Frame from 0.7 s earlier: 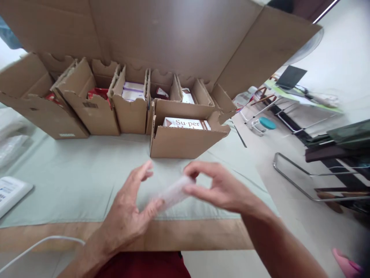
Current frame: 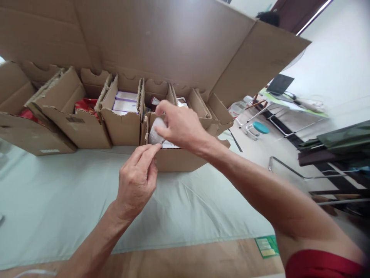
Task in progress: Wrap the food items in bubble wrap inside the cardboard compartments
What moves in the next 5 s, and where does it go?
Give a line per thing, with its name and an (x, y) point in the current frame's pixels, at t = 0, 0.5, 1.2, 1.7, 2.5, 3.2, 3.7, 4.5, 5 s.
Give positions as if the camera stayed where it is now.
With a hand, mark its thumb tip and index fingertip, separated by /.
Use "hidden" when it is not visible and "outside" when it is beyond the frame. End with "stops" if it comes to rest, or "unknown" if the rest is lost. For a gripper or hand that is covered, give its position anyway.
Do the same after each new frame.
small bubble wrap roll: (157, 132) (152, 139) (152, 141) (151, 146) (147, 171) hidden hidden hidden hidden
cardboard box with Super Meal carton: (180, 153) (180, 153) (180, 153) (180, 153) (185, 177) (180, 192) (209, 193) (245, 201) (268, 189)
left hand: (151, 158)/(163, 145) (151, 168)/(135, 146) (156, 172)/(145, 152) (156, 169)/(142, 150) (151, 190)/(143, 173) (128, 207)/(122, 182) (170, 208)/(159, 182) (210, 236)/(199, 198) (238, 263)/(252, 235)
right hand: (162, 124)/(157, 116) (154, 138)/(150, 138) (152, 135)/(153, 136) (233, 155)/(233, 148) (202, 191)/(203, 178) (211, 207)/(213, 190) (232, 212)/(232, 196) (254, 214)/(256, 200) (251, 230)/(268, 209)

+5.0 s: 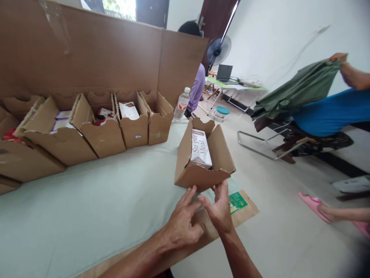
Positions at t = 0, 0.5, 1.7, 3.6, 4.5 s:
cardboard box with Super Meal carton: (203, 156) (196, 138) (176, 113) stops
cardboard box with red snack bag: (157, 117) (157, 117) (157, 117) (110, 158) (96, 150)
left hand: (199, 226)/(207, 198) (174, 199)/(181, 192) (167, 204)/(176, 198) unknown
right hand: (198, 194)/(212, 172) (195, 153)/(213, 139) (170, 123)/(168, 113) (140, 172)/(142, 163) outside

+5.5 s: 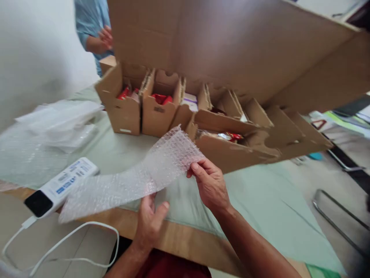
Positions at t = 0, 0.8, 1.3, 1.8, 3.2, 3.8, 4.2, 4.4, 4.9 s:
bubble wrap sheet: (139, 178) (205, 188) (200, 188) (202, 219) (218, 212) (209, 210) (203, 205) (201, 206) (201, 208)
left hand: (166, 201)/(160, 184) (158, 190)/(145, 176) (158, 189)/(149, 169) unknown
right hand: (190, 163)/(188, 167) (251, 195)/(245, 186) (242, 195)/(237, 196) outside/(256, 277) (234, 177)/(231, 165) (223, 201)/(218, 187) (237, 220)/(239, 204) (224, 208)/(225, 191) (262, 235)/(252, 219)

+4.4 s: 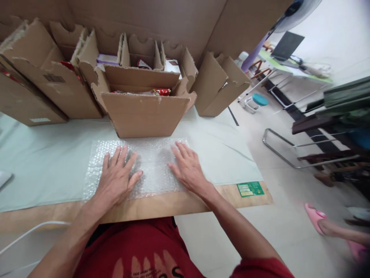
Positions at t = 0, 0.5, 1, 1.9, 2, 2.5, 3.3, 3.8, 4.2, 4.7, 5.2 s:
bubble wrap sheet: (142, 168) (142, 170) (142, 168) (148, 162) (147, 162) (148, 162) (141, 188) (130, 189) (111, 168) stops
left hand: (136, 170)/(133, 154) (132, 179)/(133, 163) (123, 194)/(127, 174) (105, 168)/(102, 172) (105, 168)/(102, 173) (105, 166)/(92, 160) (105, 146)/(94, 135) (137, 226)/(137, 198) (118, 195)/(124, 195) (117, 196)/(107, 179) (115, 198)/(113, 183)
right hand: (170, 163)/(172, 149) (203, 173)/(197, 163) (199, 174)/(192, 174) (196, 163)/(200, 156) (195, 163)/(199, 155) (193, 160)/(196, 154) (170, 217)/(168, 187) (161, 226)/(155, 224) (141, 170)/(143, 148) (136, 177)/(135, 159) (136, 177)/(133, 158)

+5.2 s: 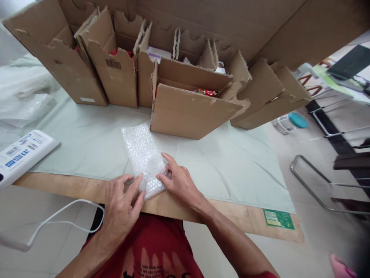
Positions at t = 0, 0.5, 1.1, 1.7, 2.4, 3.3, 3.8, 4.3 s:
bubble wrap sheet: (145, 161) (144, 163) (142, 166) (144, 165) (144, 171) (245, 128) (254, 70) hidden
left hand: (140, 190)/(142, 175) (144, 199)/(144, 183) (133, 189)/(133, 183) (130, 180)/(133, 171) (143, 178)/(141, 164) (170, 119)/(173, 87) (163, 117)/(175, 113) (164, 116)/(174, 113)
right hand: (161, 175)/(161, 154) (163, 187)/(156, 187) (160, 180)/(157, 170) (155, 181)/(151, 167) (155, 181)/(149, 172) (263, 127)/(267, 118) (270, 69)/(275, 63) unknown

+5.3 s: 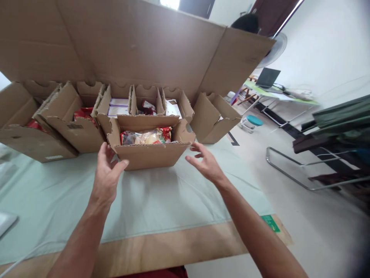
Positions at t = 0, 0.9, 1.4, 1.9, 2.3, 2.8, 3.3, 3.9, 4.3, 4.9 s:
cardboard box with red snack bag: (150, 144) (141, 174) (167, 181) (191, 173) (209, 167) (210, 155) (209, 149) (203, 128) (199, 121) (202, 116)
bubble wrap sheet: hidden (173, 192) (196, 181) (203, 162) (208, 150) (209, 140) (207, 133) (199, 116) (195, 111) (197, 110)
left hand: (127, 157)/(112, 140) (118, 207)/(108, 184) (146, 244)/(133, 210) (182, 253)/(190, 233) (191, 228)/(185, 192) (198, 211)/(190, 178) (198, 199)/(190, 169) (185, 218)/(190, 199) (179, 220)/(189, 210) (178, 219)/(188, 210)
right hand: (187, 153)/(187, 143) (185, 197)/(181, 187) (206, 186)/(202, 169) unknown

